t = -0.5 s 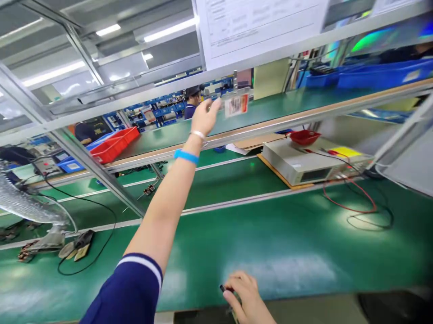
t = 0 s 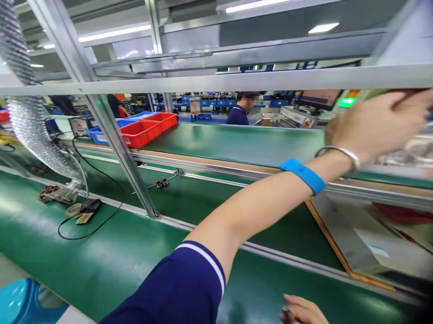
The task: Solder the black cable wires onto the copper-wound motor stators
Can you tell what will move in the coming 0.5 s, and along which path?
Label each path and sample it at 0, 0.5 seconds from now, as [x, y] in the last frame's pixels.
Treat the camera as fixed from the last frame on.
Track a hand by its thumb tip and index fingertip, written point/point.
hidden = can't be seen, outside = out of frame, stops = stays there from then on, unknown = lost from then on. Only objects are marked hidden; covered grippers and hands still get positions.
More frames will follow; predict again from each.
ID card in clear sleeve: [406, 157] [218, 176]
left hand: [429, 91]/[419, 110] [213, 169]/[220, 171]

